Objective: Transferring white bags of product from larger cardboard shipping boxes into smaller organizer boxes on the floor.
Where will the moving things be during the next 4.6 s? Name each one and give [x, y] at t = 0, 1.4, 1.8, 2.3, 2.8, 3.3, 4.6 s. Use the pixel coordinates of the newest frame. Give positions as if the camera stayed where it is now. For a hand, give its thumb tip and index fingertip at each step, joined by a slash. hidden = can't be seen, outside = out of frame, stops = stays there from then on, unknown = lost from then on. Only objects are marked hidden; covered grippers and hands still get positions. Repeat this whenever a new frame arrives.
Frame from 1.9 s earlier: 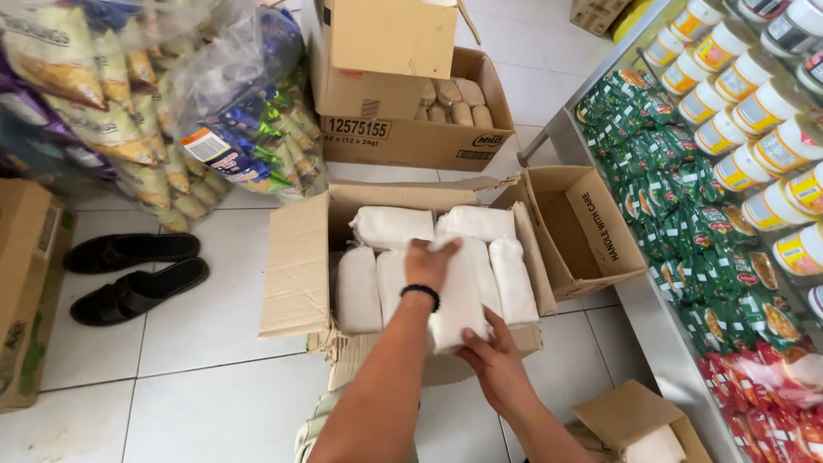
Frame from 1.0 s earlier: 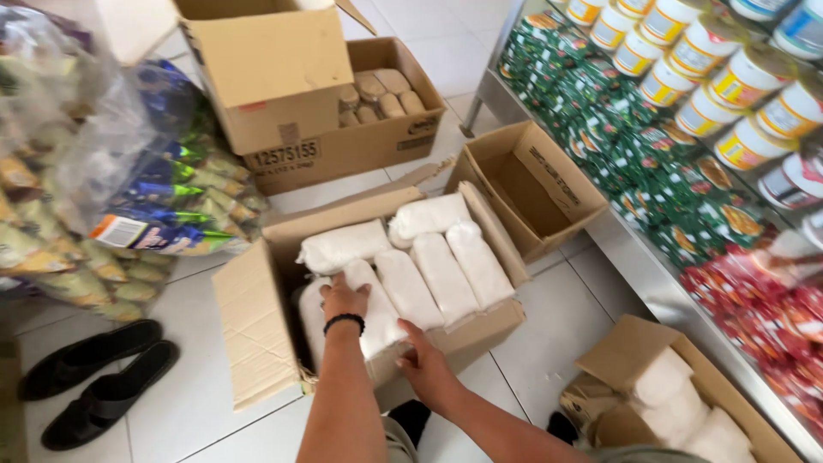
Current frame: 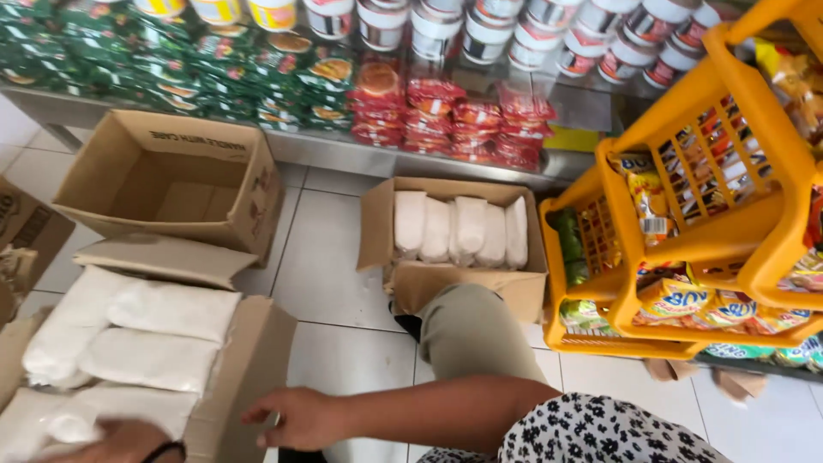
white bag of product: [469, 228] [469, 228] [471, 232] [484, 246] [461, 231] [343, 280] outside
left hand: [134, 381]/[62, 413] [468, 256]/[468, 238] [468, 256]/[470, 222] [491, 237]/[477, 225] [462, 208]/[447, 197] [289, 276]/[288, 267] outside
right hand: [261, 443]/[244, 420] [477, 253]/[483, 215] [476, 248]/[478, 228] [489, 268]/[501, 233] [481, 232]/[470, 226] [356, 303]/[348, 288] outside

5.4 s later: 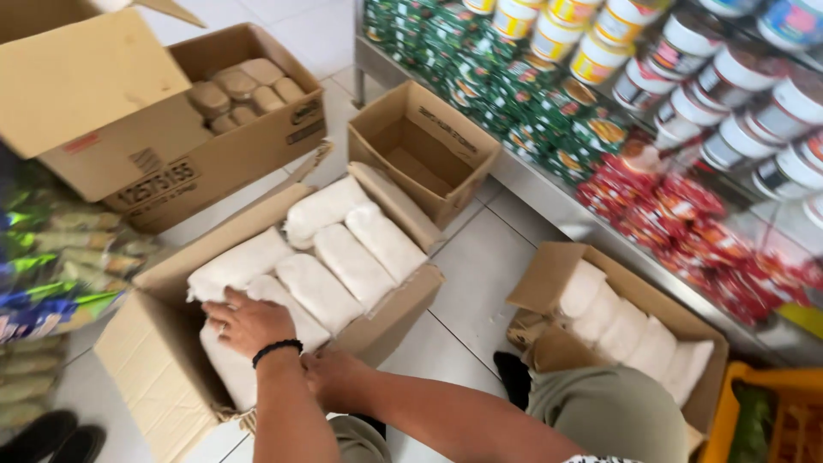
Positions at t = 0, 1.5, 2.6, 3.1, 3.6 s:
small empty cardboard box marked Handle With Care: [422, 152] [422, 152] [436, 173] [494, 241] [496, 245]
left hand: [262, 303]/[223, 289] [328, 266]/[311, 249] [431, 292]/[442, 247] [435, 288]/[442, 251] [437, 301]/[434, 263]
right hand: [305, 392]/[299, 370] [451, 333]/[450, 319] [459, 238]/[458, 231] [488, 332]/[490, 305] [502, 315]/[497, 278]

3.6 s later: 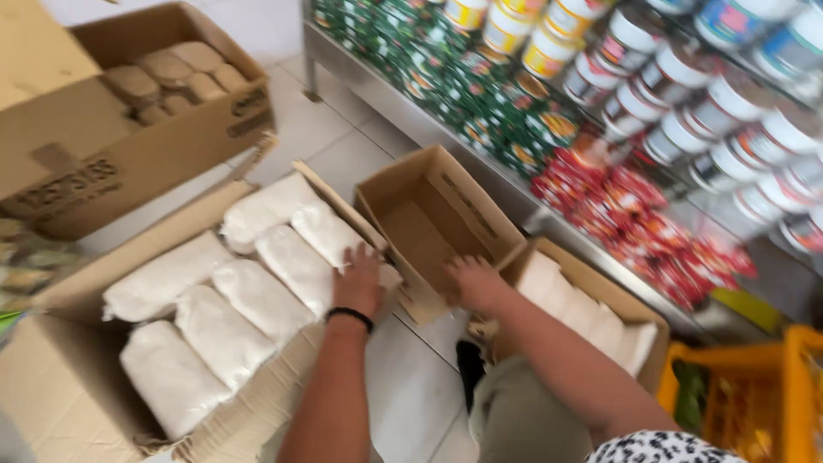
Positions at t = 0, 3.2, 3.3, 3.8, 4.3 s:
small empty cardboard box marked Handle With Care: [437, 229] outside outside [487, 304] [683, 434]
left hand: [380, 289]/[376, 249] outside outside [416, 368]/[402, 367] [395, 333]/[393, 334]
right hand: [445, 300]/[441, 263] [605, 403]/[599, 401] [573, 346]/[566, 343] [456, 277]/[448, 283] [538, 296]/[535, 285]

